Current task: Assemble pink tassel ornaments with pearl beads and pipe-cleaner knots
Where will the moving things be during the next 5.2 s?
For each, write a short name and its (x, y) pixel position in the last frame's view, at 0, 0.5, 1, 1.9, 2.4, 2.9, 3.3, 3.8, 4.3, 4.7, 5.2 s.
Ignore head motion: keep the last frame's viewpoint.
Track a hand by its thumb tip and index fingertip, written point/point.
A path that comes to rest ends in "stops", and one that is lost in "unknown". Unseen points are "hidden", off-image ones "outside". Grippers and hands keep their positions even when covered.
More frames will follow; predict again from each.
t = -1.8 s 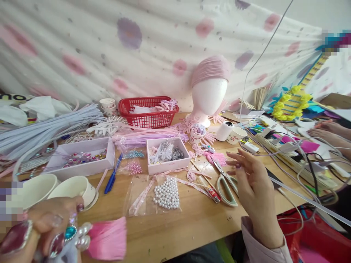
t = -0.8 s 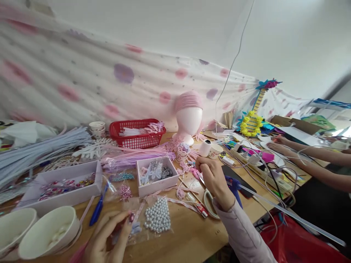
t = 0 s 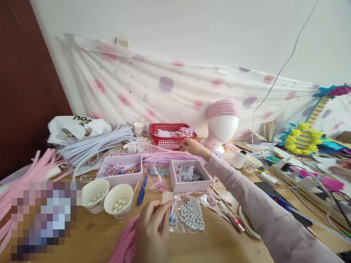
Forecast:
pink tassel ornament with pearls and blue gem: (131, 234) (145, 232) (163, 221) stops
thin pale pink cord: hidden (211, 137) (229, 130) (226, 126) (252, 131) (251, 136) (270, 134) (246, 125) (256, 161) (224, 204) (217, 218)
scissors with pale green handles: (241, 218) (241, 218) (241, 218) (251, 211) (247, 207) (253, 204) (262, 198) (261, 205) (274, 227) (272, 232) (272, 232)
left hand: (164, 209)/(171, 205) (176, 206)/(185, 195) (199, 133)/(202, 137) (218, 106)/(228, 112) (242, 114)/(255, 122) (248, 116)/(257, 122) (264, 107)/(271, 119) (242, 98)/(255, 106) (247, 139)/(259, 151) (210, 193)/(209, 208) (216, 226)/(219, 250)
right hand: (177, 148)/(177, 144) (206, 134)/(204, 133) (257, 134)/(248, 128) (254, 224)/(248, 225) (253, 218)/(253, 227) unknown

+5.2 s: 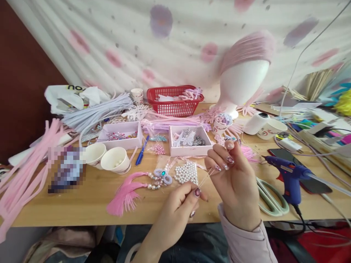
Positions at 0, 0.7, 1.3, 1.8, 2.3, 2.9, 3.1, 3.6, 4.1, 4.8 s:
pink tassel ornament with pearls and blue gem: (145, 181) (145, 181) (145, 181) (145, 181) (145, 181) (145, 181) (145, 181) (145, 181) (143, 180) (133, 183)
thin pale pink cord: (205, 179) (204, 181) (205, 180) (209, 168) (212, 168) (213, 186) (211, 185) (202, 190) (197, 192) hidden
clear bag of white pearls: (186, 172) (186, 172) (186, 172) (186, 172) (186, 172) (186, 172) (186, 172) (186, 172) (186, 172) (172, 170)
left hand: (203, 186)/(205, 203) (190, 188)/(190, 206) (184, 185)/(183, 205) (182, 176)/(184, 191) (189, 184)/(184, 199) (193, 198)/(191, 212) (190, 194)/(187, 210) (168, 169)/(166, 169) (166, 164)/(167, 167) (156, 171)/(154, 177)
right hand: (233, 138)/(233, 152) (248, 152)/(252, 159) (244, 154)/(249, 159) (237, 128)/(245, 133) (245, 121)/(248, 129) (188, 199)/(183, 192) (192, 194)/(195, 208) (203, 181)/(207, 197) (201, 184)/(199, 196) (183, 169)/(181, 176)

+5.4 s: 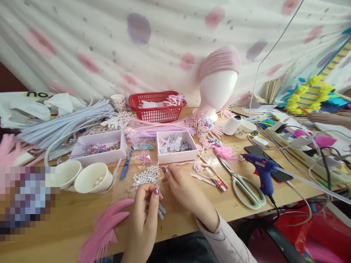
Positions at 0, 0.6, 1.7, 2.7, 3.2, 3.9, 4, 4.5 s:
pink tassel ornament with pearls and blue gem: (125, 210) (157, 190) (139, 201) (68, 232) (153, 199) (159, 197) stops
thin pale pink cord: hidden (204, 196) (202, 195) (202, 197) (202, 195) (207, 190) (200, 190) (208, 187)
left hand: (155, 189)/(157, 197) (154, 167)/(152, 168) (145, 186)/(143, 186) (129, 192)/(132, 189) (187, 195)/(190, 197) (193, 189)/(198, 187) (189, 189)/(196, 192) (185, 188)/(188, 193)
right hand: (167, 171)/(166, 182) (203, 179)/(198, 188) (200, 184)/(201, 190) (199, 184)/(202, 192) (200, 184)/(203, 191) (199, 186)/(203, 194) (203, 189)/(206, 196) (226, 184)/(226, 193)

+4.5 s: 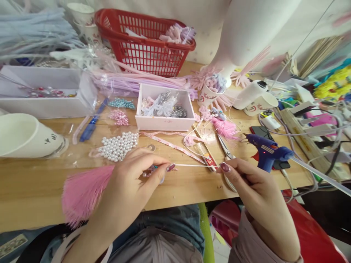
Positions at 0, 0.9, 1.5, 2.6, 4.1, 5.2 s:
thin pale pink cord: (196, 166) (188, 184) (188, 189) (195, 184) (194, 185) (219, 168)
left hand: (164, 164)/(167, 171) (178, 185)/(179, 186) (196, 190)/(193, 187) (195, 184)/(194, 181) (192, 184)/(192, 182) (218, 178)/(231, 181)
right hand: (220, 166)/(215, 174) (199, 180)/(196, 194) (198, 190)/(195, 197) (203, 186)/(200, 194) (205, 186)/(202, 193) (241, 181)/(224, 159)

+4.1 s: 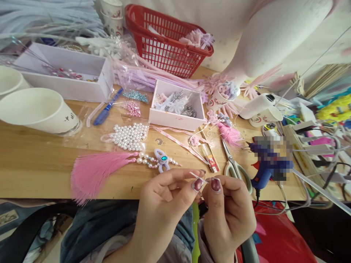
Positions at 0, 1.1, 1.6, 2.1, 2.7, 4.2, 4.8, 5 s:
pink tassel ornament with pearls and blue gem: (136, 157) (136, 157) (136, 157) (136, 157) (126, 161) (127, 159) stops
thin pale pink cord: (201, 179) (222, 166) (206, 176) (194, 156) (191, 158) (184, 164) (186, 162) (188, 160)
left hand: (201, 177)/(200, 176) (225, 175)/(238, 179) (199, 185)/(210, 187) (160, 164)/(171, 158) (176, 182)/(180, 162) (172, 181)/(176, 162) (175, 179)/(178, 159) (173, 175)/(180, 159)
right hand: (210, 182)/(207, 188) (247, 180)/(233, 159) (212, 183)/(210, 189) (212, 179)/(210, 177) (195, 165)/(186, 168) (192, 168)/(187, 163) (193, 169)/(185, 167) (193, 170)/(185, 167)

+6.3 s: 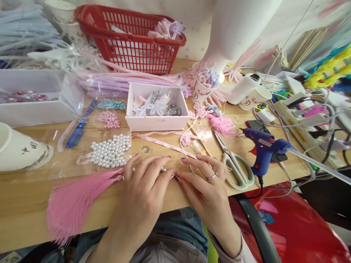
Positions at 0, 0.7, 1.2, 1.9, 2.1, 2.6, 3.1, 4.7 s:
pink tassel ornament with pearls and blue gem: (122, 175) (118, 172) (96, 182) (105, 179) (113, 177) (118, 176) (117, 178) (114, 177)
thin pale pink cord: (184, 157) (183, 170) (189, 168) stops
blue hot glue gun: (264, 148) (264, 148) (264, 148) (242, 199) (221, 192) (214, 191) (217, 193) (274, 144)
left hand: (167, 175)/(173, 173) (151, 189)/(163, 180) (154, 184)/(147, 160) (149, 188)/(157, 178) (148, 187)/(161, 180) stops
right hand: (184, 174)/(178, 175) (189, 177)/(182, 172) (257, 165)/(279, 169) (221, 200)/(231, 208) (201, 195)/(212, 203) (196, 196)/(208, 204) (197, 199)/(215, 206) (259, 141)/(256, 146)

